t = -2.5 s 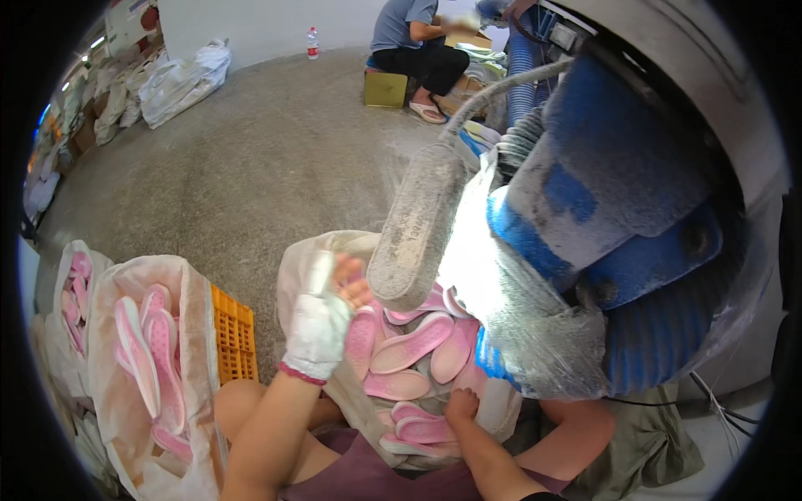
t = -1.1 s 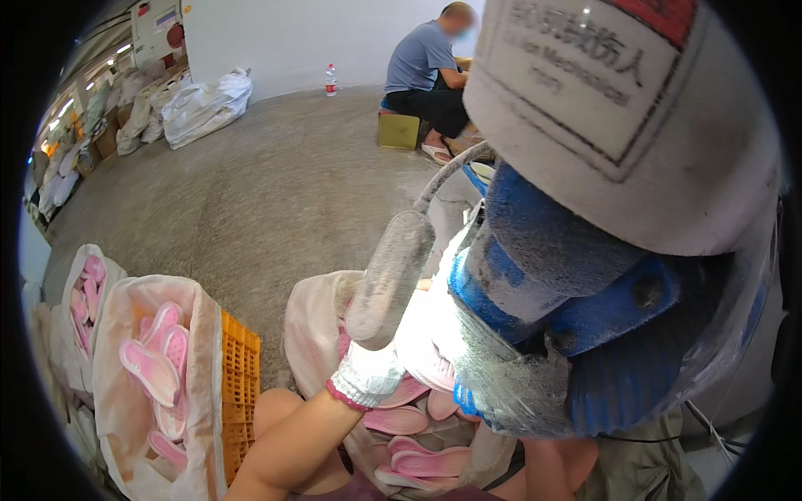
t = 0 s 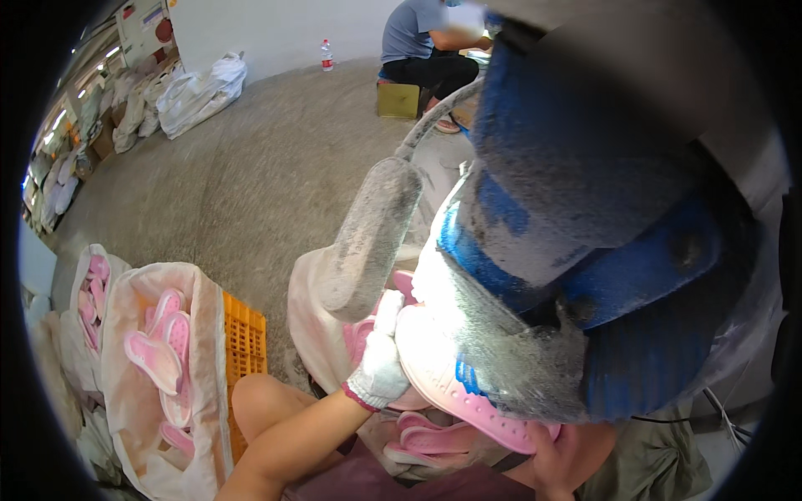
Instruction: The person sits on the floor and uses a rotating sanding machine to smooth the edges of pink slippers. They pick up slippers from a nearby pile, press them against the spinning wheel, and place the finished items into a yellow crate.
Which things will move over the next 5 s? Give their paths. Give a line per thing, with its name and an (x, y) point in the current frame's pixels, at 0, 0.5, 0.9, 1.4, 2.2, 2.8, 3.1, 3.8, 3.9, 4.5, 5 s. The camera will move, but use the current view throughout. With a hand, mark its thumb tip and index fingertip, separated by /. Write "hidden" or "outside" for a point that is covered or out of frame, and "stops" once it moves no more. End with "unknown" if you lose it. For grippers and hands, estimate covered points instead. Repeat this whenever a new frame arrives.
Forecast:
pink and white slipper sole: (461, 391) (446, 339) (461, 392) (435, 277) (451, 387) (421, 276) (419, 343) (171, 332) (175, 351) stops
pink and white slipper sole: (449, 374) (449, 374) (449, 374) (449, 374) (449, 374) (449, 374) (449, 374) (449, 374) (449, 374) (449, 374) (448, 404)
left hand: (391, 297)/(437, 294) (415, 280)/(449, 268) (412, 288)/(444, 283) (407, 297)/(438, 276) (437, 319)/(447, 303) (399, 243)/(419, 227) (374, 308)/(411, 303) (185, 313)/(167, 295) (188, 350)/(165, 331) (142, 403)/(141, 406) (426, 360)/(429, 332)
right hand: (531, 426)/(549, 396) (555, 378)/(567, 350) (490, 415)/(497, 390) (492, 332)/(491, 314) (459, 456)/(476, 424) (460, 340)/(480, 309) (417, 420)/(454, 371) (476, 375)/(476, 364) (471, 364)/(471, 356) (456, 365)/(463, 360) (474, 404)/(483, 392)

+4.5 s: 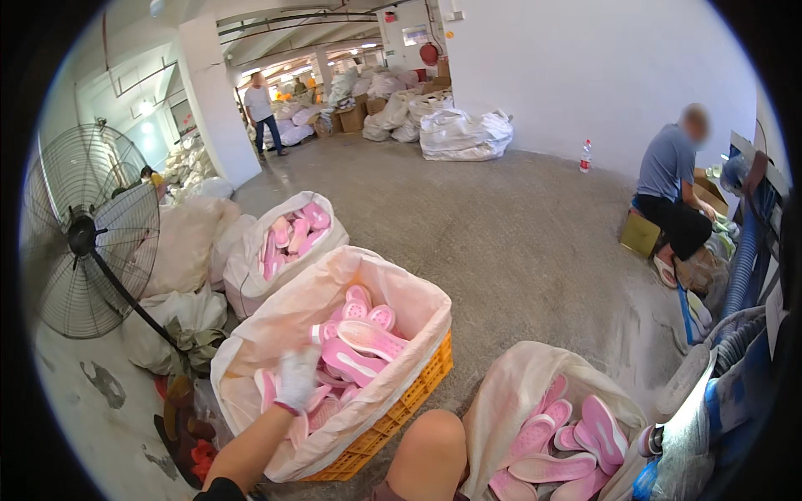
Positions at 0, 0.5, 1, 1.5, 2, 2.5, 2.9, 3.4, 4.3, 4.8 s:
pink and white slipper sole: (580, 486) outside (590, 478) (618, 460) (620, 494) (627, 492) (628, 479) (630, 484) (647, 409) (622, 491)
left hand: (305, 350)/(297, 349) (586, 469)/(598, 451) (594, 408)/(604, 417) (635, 417)/(647, 406) (625, 426)/(641, 425) (632, 414)/(649, 416) (621, 405)/(642, 410) (634, 410)/(650, 411) (624, 421)/(633, 415) (624, 429)/(636, 424)
right hand: (567, 490)/(573, 489) outside outside outside outside outside outside outside (635, 449)/(644, 439) outside

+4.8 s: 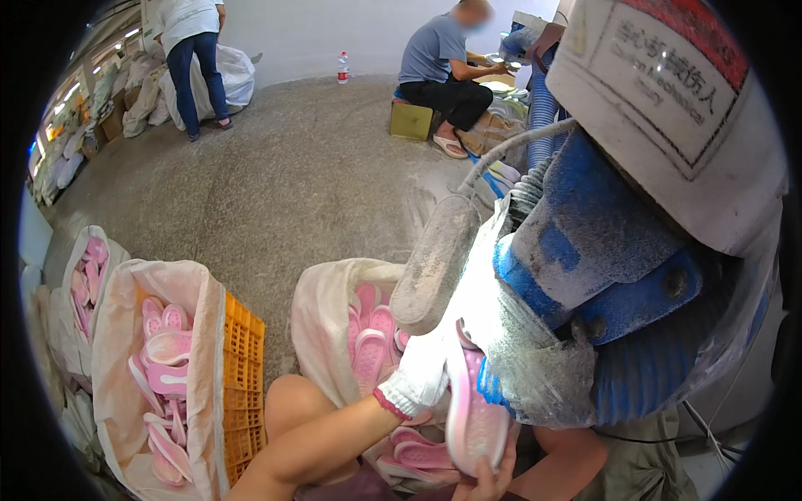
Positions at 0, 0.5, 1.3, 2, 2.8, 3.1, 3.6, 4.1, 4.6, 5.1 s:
pink and white slipper sole: (475, 401) (466, 320) (430, 362) (172, 342) stops
pink and white slipper sole: (425, 455) (425, 455) (425, 455) (426, 449) (459, 374) (466, 362) (488, 390) (491, 386) (484, 377) (498, 399)
left hand: (445, 320)/(459, 307) (438, 296)/(455, 281) (385, 325)/(423, 335) (382, 314)/(387, 304) (395, 299)/(428, 304) (439, 309)/(458, 293) (443, 316)/(461, 304) (443, 299)/(466, 290) (419, 300)/(452, 293) (434, 296)/(467, 288)
right hand: (481, 461)/(492, 441) (489, 398)/(486, 378) (433, 448)/(465, 411) (408, 451)/(402, 439) (507, 420)/(518, 403) (541, 400)/(550, 383) (546, 422)/(557, 404) (537, 431)/(554, 408) (542, 417)/(556, 393) (552, 415)/(550, 398)

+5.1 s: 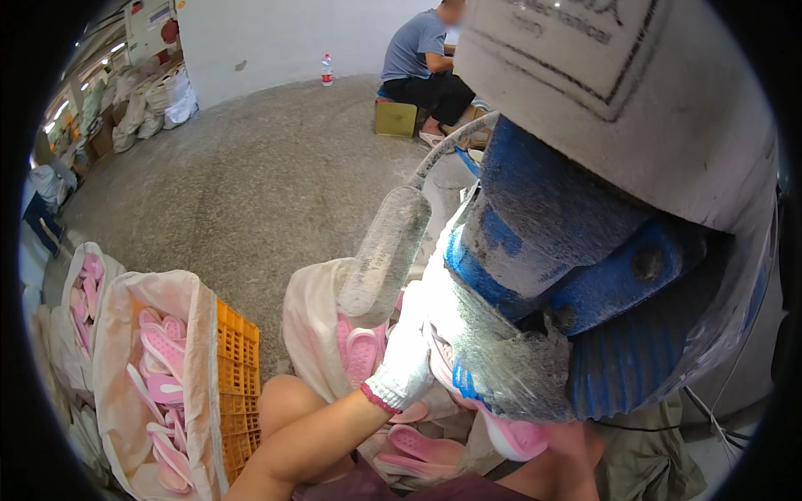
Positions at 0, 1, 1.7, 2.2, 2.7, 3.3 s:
pink and white slipper sole: (474, 395) (446, 288) (439, 334) (409, 292) (420, 362) (475, 402)
left hand: (414, 292)/(448, 283) (431, 310)/(438, 293) (420, 308)/(446, 294) (384, 285)/(394, 259) (373, 316)/(414, 312) (441, 332)/(438, 303)
right hand: (545, 409)/(543, 391) (464, 335)/(461, 319) (469, 413)/(475, 391) (428, 374)/(440, 338) (444, 442)/(463, 405) (520, 442)/(537, 415)

